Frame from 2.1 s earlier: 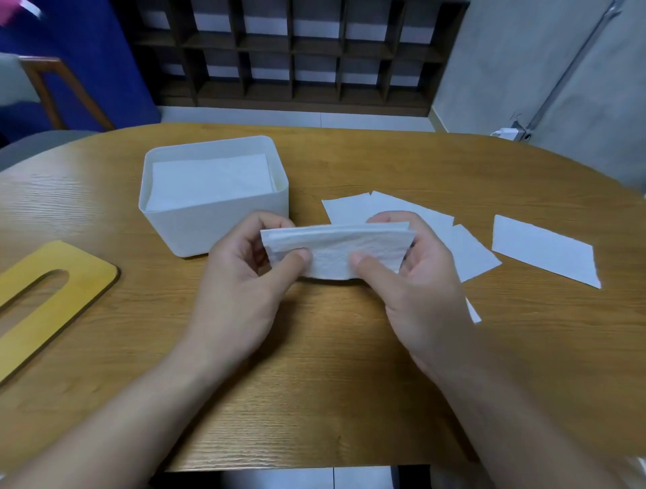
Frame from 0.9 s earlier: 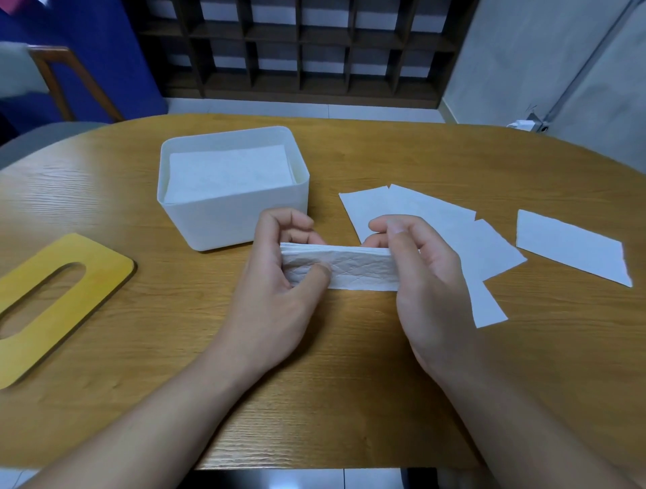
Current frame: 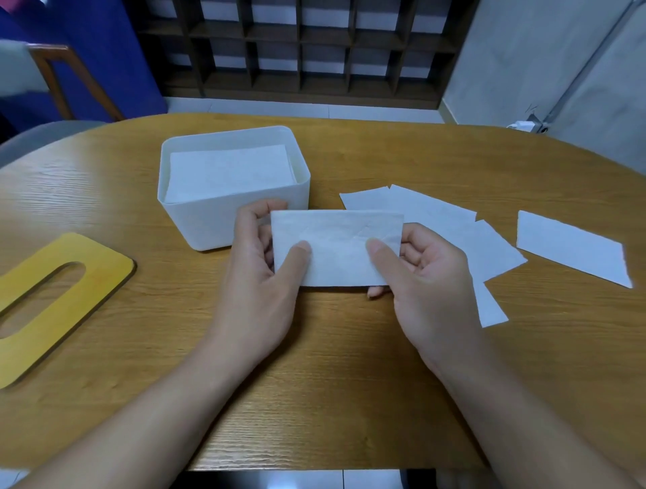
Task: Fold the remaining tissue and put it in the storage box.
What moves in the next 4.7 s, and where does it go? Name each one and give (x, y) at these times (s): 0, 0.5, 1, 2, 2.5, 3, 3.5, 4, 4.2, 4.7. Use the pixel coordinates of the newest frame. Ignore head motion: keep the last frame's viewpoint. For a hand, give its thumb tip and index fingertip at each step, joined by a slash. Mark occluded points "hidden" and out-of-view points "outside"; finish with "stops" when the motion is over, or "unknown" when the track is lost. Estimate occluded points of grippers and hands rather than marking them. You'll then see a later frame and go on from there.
small stack of folded white tissues: (337, 248) (331, 209) (217, 159) (240, 169) stops
white tissue sheet: (474, 252) (474, 252) (474, 252) (474, 252) (474, 252) (474, 252) (455, 239) (444, 264) (407, 253) (362, 307)
left hand: (300, 242)/(286, 212) (274, 215)/(281, 202) (172, 154)/(184, 160) (209, 170)/(237, 163) (365, 265)/(378, 243) (359, 267)/(366, 245) (356, 262)/(358, 246) (391, 262)/(388, 263) (359, 243)/(358, 251) (332, 285)/(327, 280)
right hand: (379, 244)/(372, 239) (380, 229)/(404, 200) (268, 153)/(273, 155) (276, 163)/(283, 153) (391, 255)/(396, 246) (422, 275)/(436, 258) (439, 261)/(438, 271) (396, 273)/(403, 263) (415, 259)/(419, 245) (376, 292)/(382, 271)

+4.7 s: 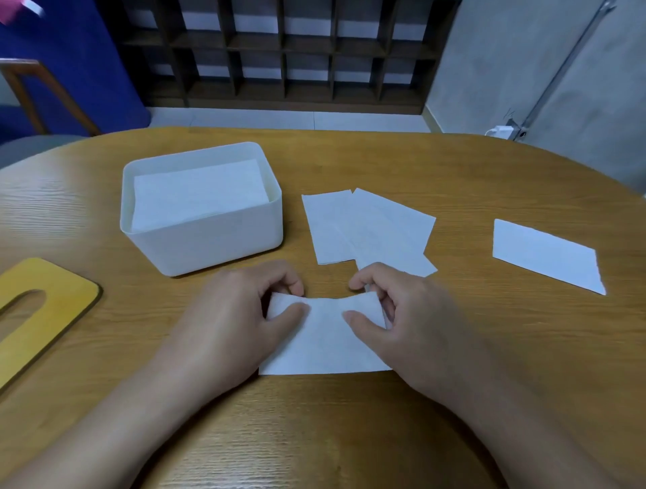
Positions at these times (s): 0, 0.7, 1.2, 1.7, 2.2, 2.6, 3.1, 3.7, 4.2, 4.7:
white tissue sheet: (378, 245) (378, 247) (364, 251) (346, 287) (327, 310) (326, 337) (330, 343) (330, 343) (330, 343) hidden
white tissue sheet: (400, 311) (400, 311) (400, 311) (400, 311) (400, 311) (400, 311) (392, 284) (409, 252) (332, 285) (325, 334)
left hand: (304, 306)/(298, 301) (337, 320)/(344, 312) (318, 298)/(327, 252) (305, 266)/(312, 266) (300, 276)/(297, 290) (300, 315)/(305, 288) (329, 317)/(331, 299) (332, 316)/(336, 284) (309, 269)/(317, 266) (297, 315)/(308, 284)
right hand: (348, 311)/(354, 289) (397, 279)/(396, 289) (387, 268)/(383, 279) (345, 299)/(345, 272) (374, 281)/(369, 272) (366, 290)/(384, 285) (401, 272)/(421, 270) (439, 238)/(440, 240) (364, 279)/(363, 252) (353, 298)/(359, 281)

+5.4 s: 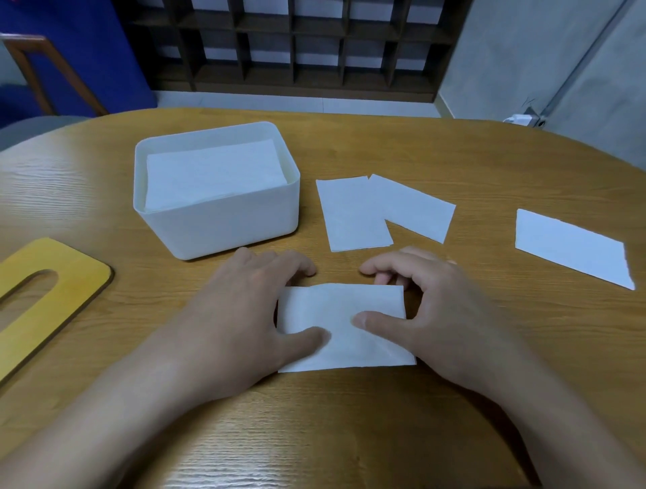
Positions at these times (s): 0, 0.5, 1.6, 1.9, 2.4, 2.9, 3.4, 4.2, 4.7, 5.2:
white tissue sheet: (345, 326) (362, 266) (350, 269) (348, 269) (348, 270) (332, 256) (211, 137) (210, 170) stops
white tissue sheet: (352, 213) (352, 213) (352, 213) (352, 213) (352, 213) (352, 213) (352, 213) (352, 213) (352, 213) (357, 248)
left hand: (335, 332)/(320, 274) (334, 264)/(324, 255) (322, 273)/(297, 200) (321, 272)/(306, 204) (317, 277)/(311, 240) (290, 246)/(269, 197) (152, 157)/(153, 143) (162, 184)/(183, 188) (335, 261)/(345, 261) (316, 267)/(339, 254)
right hand: (357, 315)/(364, 275) (386, 261)/(395, 254) (374, 274)/(380, 237) (371, 276)/(379, 246) (366, 270)/(373, 256) (381, 258)/(388, 231) (285, 125)/(295, 127) (237, 162)/(246, 158) (344, 248)/(342, 234) (349, 284)/(378, 280)

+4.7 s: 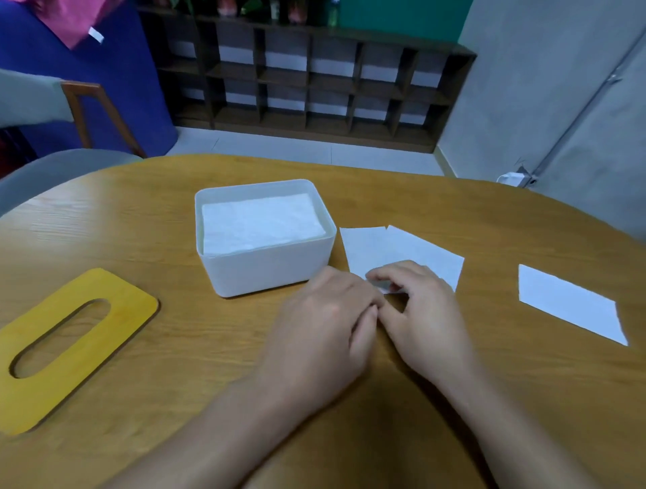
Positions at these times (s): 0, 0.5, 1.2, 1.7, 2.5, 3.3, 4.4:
white tissue sheet: (368, 254) (386, 295) (433, 326) (411, 376) (417, 384) (417, 384) hidden
white tissue sheet: (426, 254) (426, 254) (426, 254) (426, 254) (413, 292) (427, 329) (419, 389)
left hand: (369, 307)/(377, 308) (347, 310)/(369, 300) (385, 303)/(388, 302) (389, 350)/(392, 341) (378, 328)/(383, 295) (364, 294)/(357, 325) (429, 340)/(432, 314)
right hand: (371, 294)/(368, 281) (377, 328)/(401, 325) (425, 323)/(422, 301) (411, 352)/(413, 346) (417, 299)/(416, 306) (455, 299)/(453, 286) (505, 299)/(524, 282)

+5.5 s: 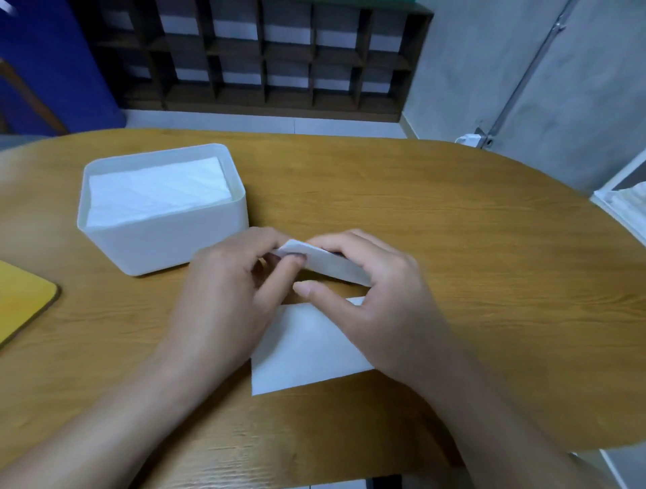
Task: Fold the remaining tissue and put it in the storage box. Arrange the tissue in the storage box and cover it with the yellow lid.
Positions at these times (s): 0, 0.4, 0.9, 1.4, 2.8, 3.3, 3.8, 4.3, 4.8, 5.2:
white tissue sheet: (325, 262) (311, 277) (311, 343) (312, 343) (283, 267) (288, 276) (172, 163) (179, 187) (190, 200) (198, 194)
left hand: (292, 262)/(301, 262) (270, 268)/(254, 302) (280, 340)/(262, 315) (301, 361)/(285, 284) (247, 272)/(236, 259) (246, 271)/(232, 261) (87, 150)/(18, 94) (100, 189)/(116, 159) (121, 196)/(161, 174) (141, 189)/(158, 170)
right hand: (312, 283)/(313, 258) (360, 255)/(358, 251) (338, 317)/(345, 296) (330, 347)/(330, 285) (296, 267)/(314, 219) (319, 269)/(316, 255) (215, 141)/(227, 120) (191, 166)/(187, 139) (181, 193)/(177, 173) (180, 190)/(180, 167)

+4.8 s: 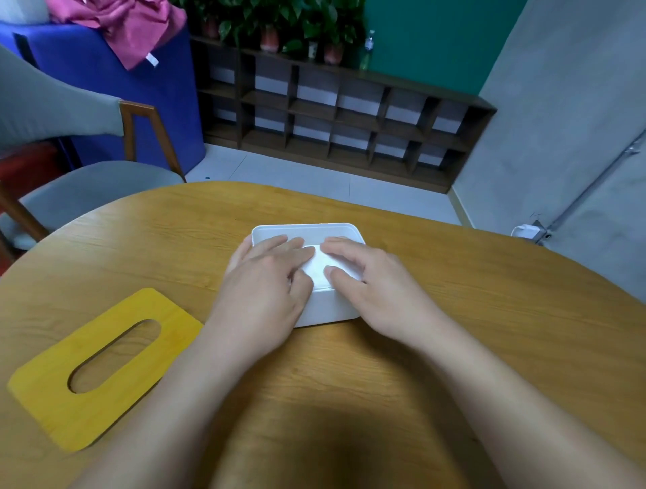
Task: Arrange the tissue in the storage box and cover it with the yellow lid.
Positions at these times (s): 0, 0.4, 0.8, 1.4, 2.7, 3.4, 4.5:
thick stack of white tissues: hidden hidden hidden hidden outside outside (543, 423)
left hand: (297, 269)/(315, 248) (307, 263)/(317, 246) (381, 237)/(384, 217) outside outside outside (423, 362)/(419, 347)
right hand: (331, 268)/(324, 247) (334, 267)/(331, 245) (414, 266)/(405, 236) outside outside outside (480, 364)/(499, 280)

